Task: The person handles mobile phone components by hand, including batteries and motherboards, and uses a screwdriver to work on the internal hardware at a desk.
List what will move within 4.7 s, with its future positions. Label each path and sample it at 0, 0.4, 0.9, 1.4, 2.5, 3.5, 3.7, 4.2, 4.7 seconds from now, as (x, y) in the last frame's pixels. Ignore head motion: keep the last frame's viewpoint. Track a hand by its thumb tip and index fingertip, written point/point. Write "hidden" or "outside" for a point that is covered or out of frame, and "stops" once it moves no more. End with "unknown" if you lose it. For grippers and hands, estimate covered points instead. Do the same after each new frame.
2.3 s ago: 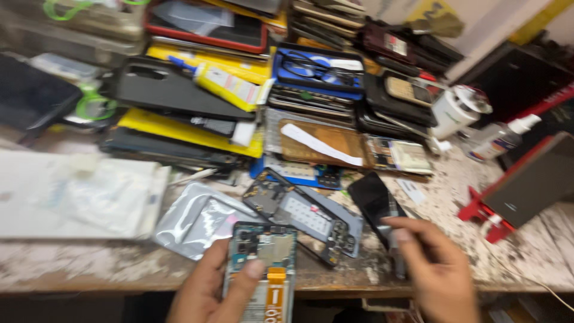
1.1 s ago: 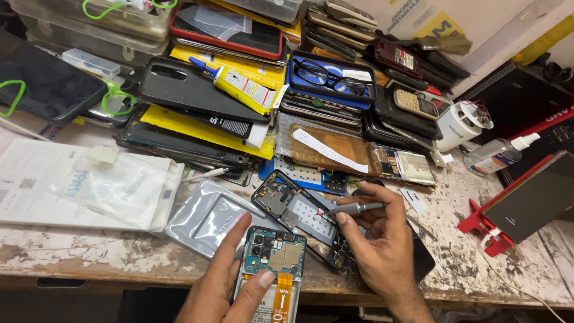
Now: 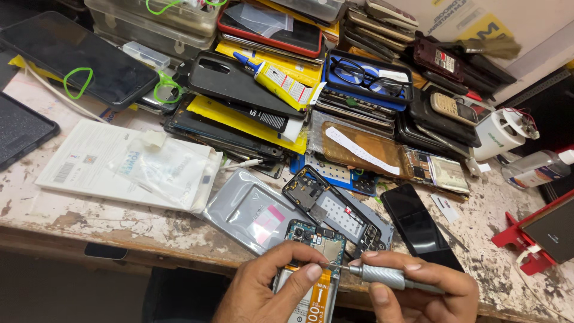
opened Samsung phone with exposed battery: (309, 283) (314, 282) (314, 287) (320, 286) (322, 290) (322, 291) (324, 290) (324, 293) (330, 291)
silver precision screwdriver: (393, 278) (395, 283) (400, 276) (370, 271) (367, 268) (369, 264) (371, 263) (376, 258) (402, 237)
left hand: (317, 270)/(322, 263) (317, 270)/(323, 266) (311, 279)/(300, 209) (316, 288)/(302, 210) (318, 291)/(306, 218) (321, 289)/(304, 211) (321, 288)/(307, 208) (318, 291)/(302, 221) (321, 290)/(319, 229)
right hand: (378, 274)/(418, 264) (380, 278)/(419, 267) (391, 276)/(428, 263) (365, 279)/(397, 266) (369, 282)/(367, 254) (367, 284)/(372, 256) (368, 284)/(373, 258) (389, 274)/(392, 258) (392, 236)/(397, 229)

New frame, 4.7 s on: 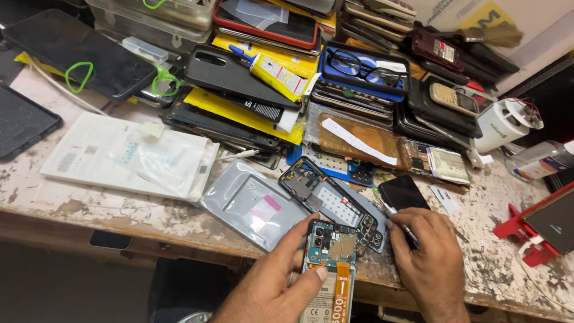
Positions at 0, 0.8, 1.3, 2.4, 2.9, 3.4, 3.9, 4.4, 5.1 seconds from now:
opened Samsung phone with exposed battery: (328, 278) (344, 285) (341, 284) (335, 286) (344, 275) (344, 275) (335, 275) (331, 290) (335, 285)
left hand: (319, 277)/(318, 219) (312, 259)/(336, 255) (313, 264)/(335, 260) (305, 262)/(322, 262) (323, 271)/(338, 246) (331, 274)/(341, 241) (328, 294)/(339, 238) (325, 314)/(342, 275) (319, 311)/(326, 282)
right hand: (392, 225)/(397, 219) (370, 270)/(375, 231) (371, 269)/(370, 231) (363, 268)/(364, 232) (361, 258)/(357, 223) (358, 259)/(352, 225) (361, 265)/(378, 230) (352, 279)/(360, 268) (352, 286)/(351, 274)

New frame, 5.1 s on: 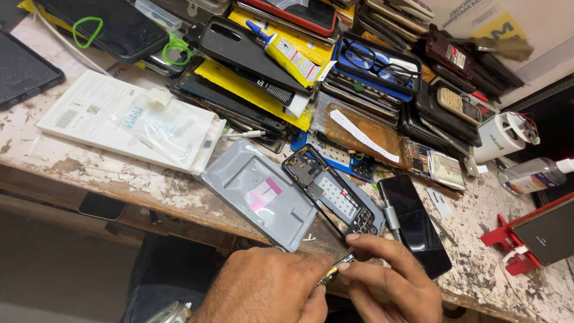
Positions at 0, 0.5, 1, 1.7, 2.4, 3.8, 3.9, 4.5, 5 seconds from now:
opened Samsung phone with exposed battery: (332, 274) (338, 271) (339, 269) (338, 273) (339, 275) (339, 277) (338, 276) (282, 235) (288, 230)
left hand: (315, 297)/(323, 270) (312, 295)/(318, 268) (313, 295)/(309, 276) (313, 301)/(309, 282) (314, 305)/(316, 275) (313, 304)/(313, 280) (310, 304)/(309, 281) (256, 225)/(259, 196) (233, 206)/(287, 182)
right hand: (348, 276)/(350, 264) (346, 272)/(361, 264) (344, 279)/(349, 273) (339, 283)/(343, 276) (335, 286)/(339, 278) (342, 282)/(359, 263) (341, 280)/(358, 259) (338, 287)/(339, 253) (322, 279)/(312, 245)

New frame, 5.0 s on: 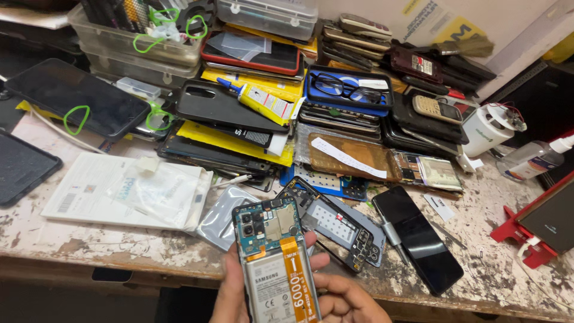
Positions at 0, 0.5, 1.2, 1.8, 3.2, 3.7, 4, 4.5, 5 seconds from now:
opened Samsung phone with exposed battery: (277, 269) (264, 266) (271, 259) (261, 257) (280, 244) (278, 242) (282, 238) (288, 234) (293, 230)
black phone midframe: (325, 224) (326, 220) (335, 224) (329, 236) (318, 226) (301, 230) (294, 230) (298, 227) (306, 224)
left hand: (221, 258)/(270, 222) (198, 248)/(264, 215) (214, 235)/(283, 224) (201, 232)/(270, 213) (243, 230)/(278, 204) (246, 228)/(278, 207) (241, 227)/(281, 203) (248, 227)/(284, 201) (310, 249)/(288, 194)
right hand: (328, 309)/(315, 275) (323, 259)/(345, 199) (331, 265)/(362, 201) (372, 256)/(365, 220) (327, 270)/(330, 230) (299, 279)/(298, 240) (290, 282)/(287, 249) (288, 284)/(287, 249) (330, 248)/(348, 198)

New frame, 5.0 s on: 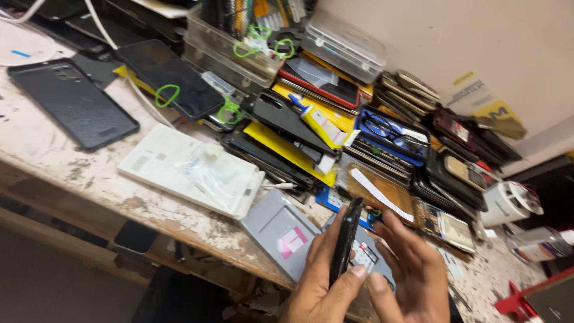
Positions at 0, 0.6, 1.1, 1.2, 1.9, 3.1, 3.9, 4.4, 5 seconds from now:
opened Samsung phone with exposed battery: (343, 247) (362, 251) (358, 252) (358, 254) (349, 281) (336, 271) (324, 269) (317, 263) (323, 255)
black phone midframe: (345, 247) (364, 251) (360, 253) (360, 254) (350, 279) (336, 269) (324, 268) (318, 262) (323, 254)
left hand: (357, 269)/(344, 214) (373, 273)/(356, 215) (371, 274)/(355, 216) (369, 280)/(355, 219) (345, 293)/(370, 261) (326, 269)/(355, 239) (325, 263)/(350, 227) (324, 253)/(346, 219) (326, 237)/(351, 217)
right hand: (370, 274)/(395, 234) (360, 266)/(387, 207) (367, 261)/(380, 208) (377, 254)/(379, 209) (391, 227)/(363, 225) (386, 270)/(375, 261) (358, 304)/(337, 298) (354, 315)/(331, 316) (332, 320)/(319, 297)

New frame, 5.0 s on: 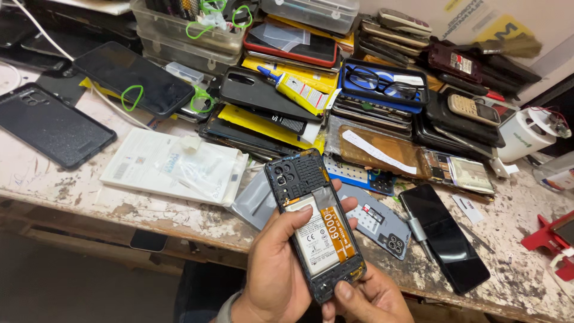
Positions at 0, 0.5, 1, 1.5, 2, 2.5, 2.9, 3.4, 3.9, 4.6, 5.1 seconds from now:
opened Samsung phone with exposed battery: (315, 225) (312, 222) (307, 229) (303, 229) (306, 225) (314, 221) (342, 209) (346, 210) (346, 213) (365, 211) (368, 221)
black phone midframe: (315, 224) (312, 221) (307, 228) (303, 228) (306, 225) (314, 219) (343, 208) (347, 209) (347, 212) (366, 210) (369, 220)
left hand: (303, 208)/(331, 183) (297, 202)/(322, 181) (299, 211)/(318, 184) (296, 212)/(307, 179) (292, 199)/(318, 180) (298, 192)/(316, 185) (326, 199)/(325, 176) (335, 205)/(322, 177) (357, 222)/(323, 176) (337, 206)/(323, 152) (332, 196)/(339, 180)
right hand: (339, 286)/(326, 266) (352, 278)/(335, 266) (332, 286)/(345, 275) (379, 241)/(379, 234) (362, 268)/(371, 244) (348, 262)/(345, 249) (395, 255)/(407, 227) (387, 255)/(397, 232) (365, 241)/(377, 220) (394, 245)/(405, 230) (394, 247)/(404, 231)

